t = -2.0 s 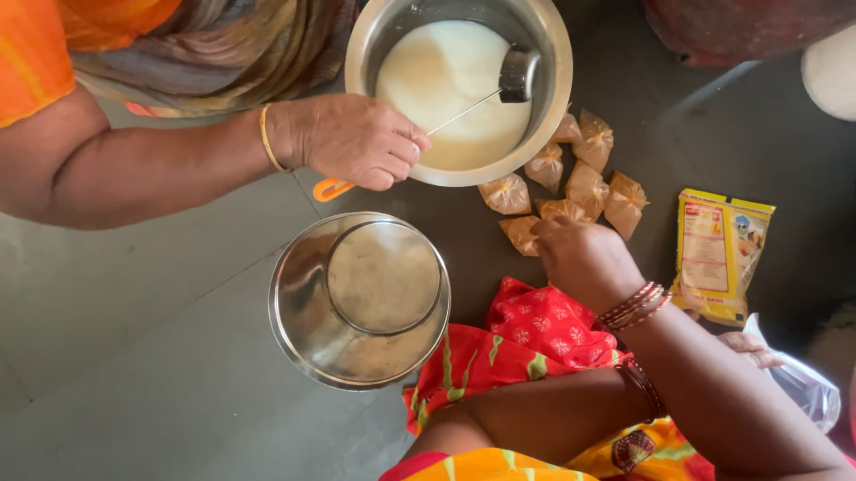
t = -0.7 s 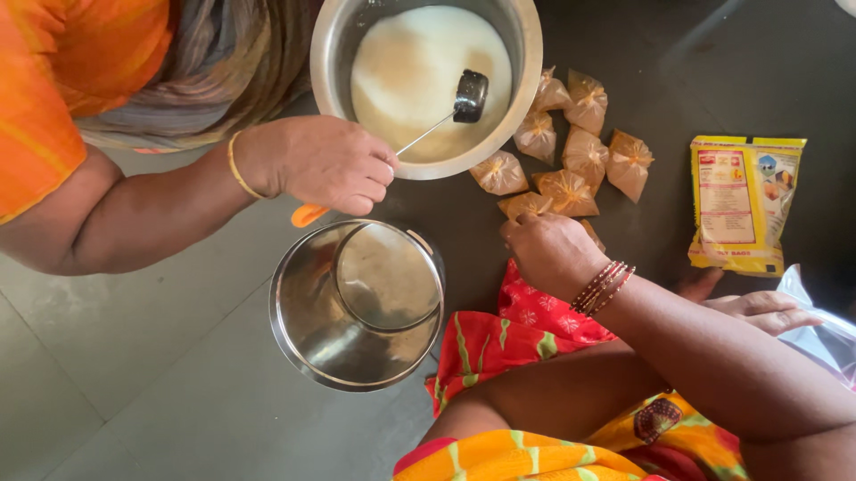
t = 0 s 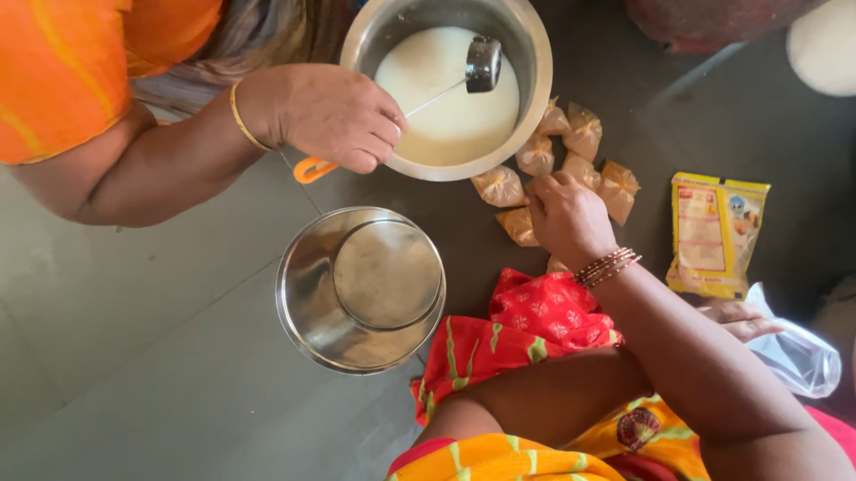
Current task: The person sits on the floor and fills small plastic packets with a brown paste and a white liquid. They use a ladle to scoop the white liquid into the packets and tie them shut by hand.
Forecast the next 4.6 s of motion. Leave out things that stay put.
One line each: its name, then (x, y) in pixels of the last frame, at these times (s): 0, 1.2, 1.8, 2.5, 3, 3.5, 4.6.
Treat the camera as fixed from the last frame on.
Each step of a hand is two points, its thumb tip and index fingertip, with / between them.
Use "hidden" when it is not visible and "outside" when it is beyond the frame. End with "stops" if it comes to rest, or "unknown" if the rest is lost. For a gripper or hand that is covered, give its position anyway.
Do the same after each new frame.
steel ladle with orange handle: (412, 112) (412, 112) (412, 112) (412, 112) (412, 112) (405, 103) (464, 37)
clear plastic packet: (794, 353) (783, 315) (781, 306) (794, 320) (804, 331) (790, 333) (768, 327)
left hand: (368, 156)/(357, 149) (387, 176)/(379, 166) (367, 168)/(355, 164) (414, 173)/(411, 170) (407, 168)/(399, 159) (366, 154)/(359, 148) (514, 155)/(517, 147)
right hand: (528, 197)/(531, 187) (506, 170)/(502, 148) (528, 128)/(516, 116) outside/(513, 17) (466, 146)/(432, 116) (409, 128)/(408, 119) (462, 44)/(459, 43)

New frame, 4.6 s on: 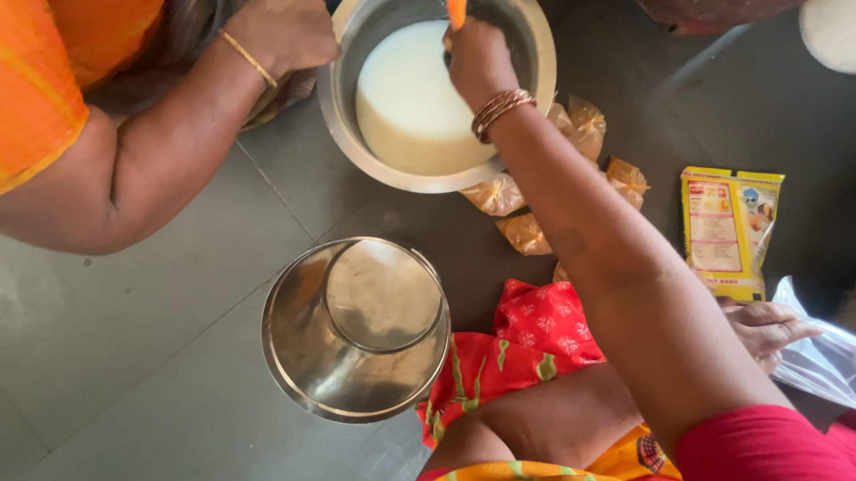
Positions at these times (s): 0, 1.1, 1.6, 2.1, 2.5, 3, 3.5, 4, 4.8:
steel ladle with orange handle: (456, 33) (447, 141) (481, 145) (501, 127) (537, 94) (475, 164) (554, 145) (519, 58) (621, 119)
clear plastic packet: (816, 355) (847, 362) (817, 348) (827, 348) (789, 366) (781, 368) (761, 249) (565, 144) (538, 240)
wide-rimmed metal pot of white liquid: (437, 77) (437, 77) (437, 77) (437, 77) (437, 77) (437, 77) (437, 77) (435, 62) (499, 108)
left hand: (518, 164)/(521, 155) (699, 295)/(710, 283) (809, 339)/(841, 318) (787, 300)/(822, 277) (721, 234)/(737, 211) (686, 197)/(684, 178) (747, 228)/(705, 218) (523, 119)/(557, 141) (506, 190)/(515, 196)
right hand: (449, 35)/(446, 33) (459, 140)/(457, 131) (512, 148)/(511, 137) (534, 123)/(533, 114) (548, 108)/(527, 90) (553, 159)/(510, 159) (604, 150)/(578, 135) (587, 45)/(584, 32) (676, 127)/(683, 123)

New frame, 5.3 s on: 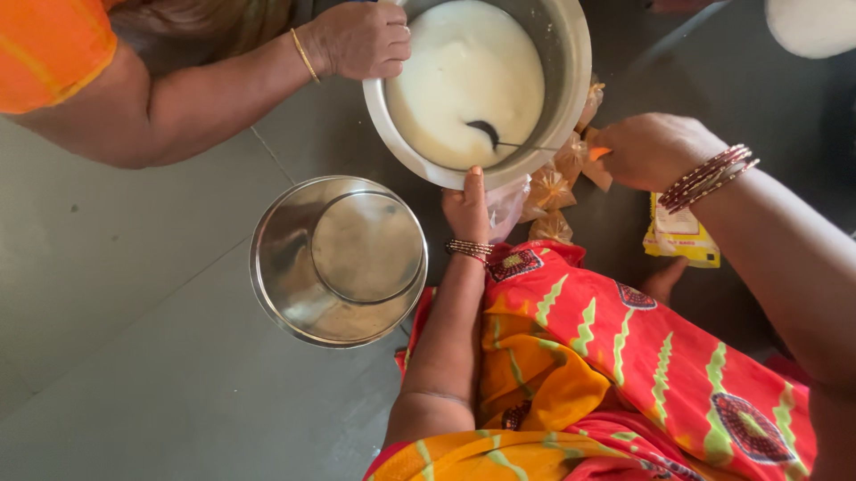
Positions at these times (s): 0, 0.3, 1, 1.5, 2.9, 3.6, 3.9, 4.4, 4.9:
steel ladle with orange handle: (538, 147) (505, 148) (563, 106) (484, 137) (474, 126) (500, 125) (487, 157) (489, 115) (486, 86)
right hand: (610, 166)/(595, 154) (571, 182)/(552, 161) (603, 143)/(611, 137) (516, 175)/(506, 151) (512, 165)/(502, 142) (556, 173)/(540, 140) (540, 190)/(528, 167) (530, 165)/(525, 135) (531, 128)/(520, 96)

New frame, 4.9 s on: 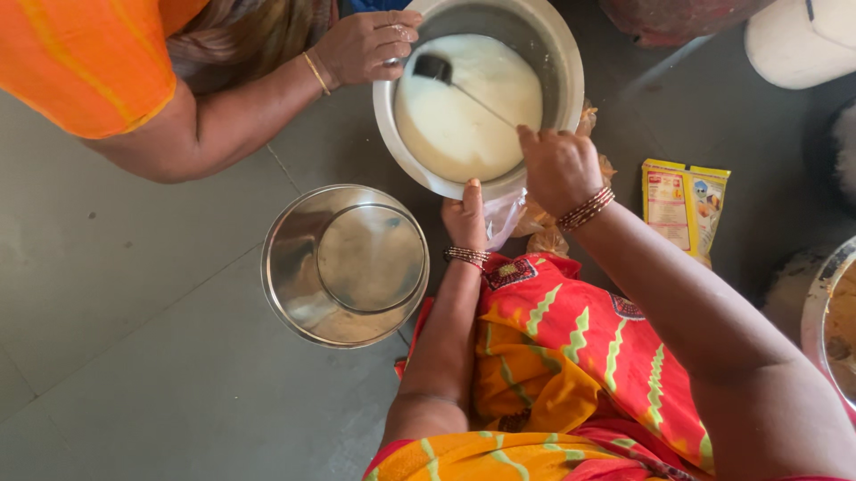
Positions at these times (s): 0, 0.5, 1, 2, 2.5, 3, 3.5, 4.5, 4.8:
steel ladle with orange handle: (490, 110) (512, 157) (552, 90) (515, 166) (484, 131) (548, 94) (505, 104) (551, 154) (496, 171)
right hand: (531, 149)/(520, 119) (582, 188)/(567, 171) (625, 113)/(623, 110) (568, 195)/(559, 172) (529, 178)/(520, 160) (604, 161)/(595, 132) (551, 150)/(540, 122) (601, 178)/(594, 165) (547, 194)/(536, 180)

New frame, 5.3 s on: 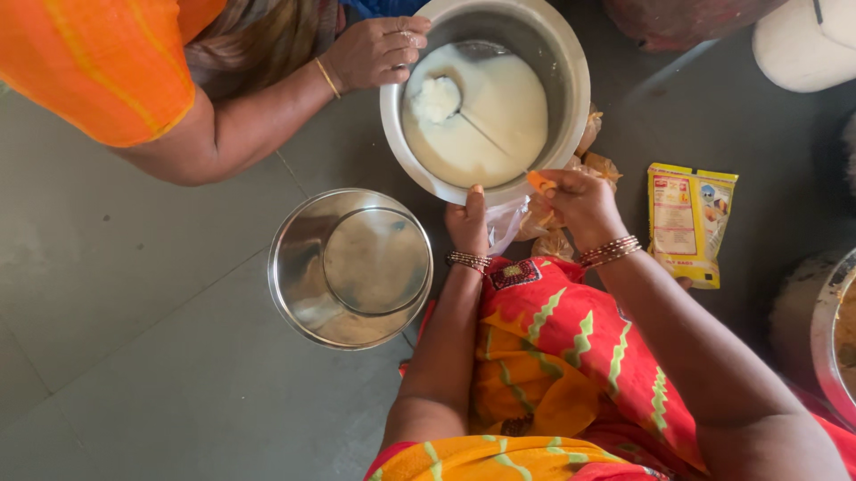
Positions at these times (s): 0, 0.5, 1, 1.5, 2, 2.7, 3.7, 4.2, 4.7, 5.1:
steel ladle with orange handle: (492, 143) (536, 97) (559, 146) (484, 149) (552, 112) (516, 151) (544, 119) (550, 144) (553, 169) (558, 171)
right hand: (542, 190)/(533, 170) (594, 166)/(587, 137) (602, 191)/(606, 185) (545, 183)/(531, 173) (605, 172)/(600, 149) (561, 185)/(556, 168) (599, 174)/(595, 155) (604, 210)/(591, 177) (623, 220)/(607, 205) (605, 212)/(584, 199)

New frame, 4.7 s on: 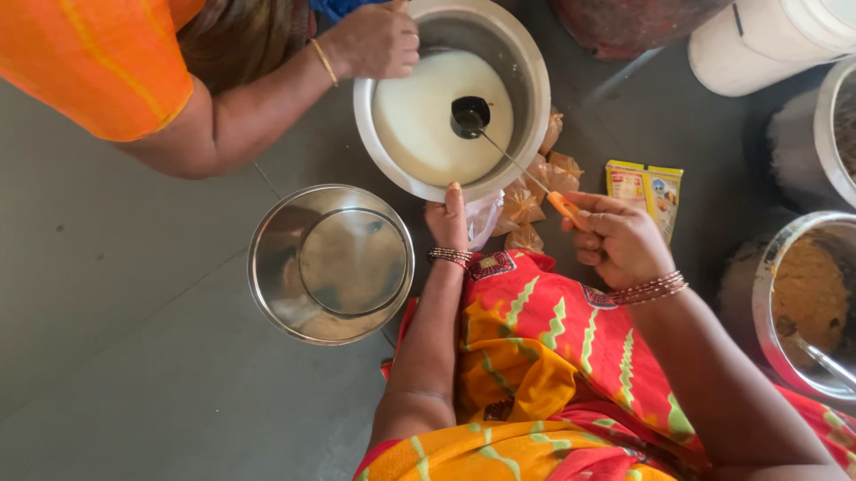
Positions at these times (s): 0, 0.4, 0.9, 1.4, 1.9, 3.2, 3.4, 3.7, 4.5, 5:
steel ladle with orange handle: (519, 167) (523, 169) (490, 188) (507, 205) (533, 158) (539, 128) (531, 122) (504, 127) (535, 170) (516, 179)
clear plastic packet: (483, 216) (482, 217) (479, 220) (482, 220) (491, 222) (496, 233) (492, 234) (492, 232) (489, 225) (490, 202)
left hand: (454, 181)/(460, 191) (451, 179)/(454, 180) (449, 180)/(453, 184) (452, 183)/(457, 188) (463, 190)/(466, 201) (465, 202)/(471, 215) (463, 203)/(469, 219) (463, 202)/(468, 217) (460, 190)/(463, 197) (467, 164)/(473, 183)
right hand: (584, 212)/(570, 199) (568, 206)/(548, 195) (538, 229)/(521, 220) (539, 238)/(524, 217) (575, 237)/(568, 192) (617, 98)/(608, 93) (601, 83)/(581, 79) (570, 103)/(548, 105) (609, 213)/(597, 205) (569, 232)/(557, 222)

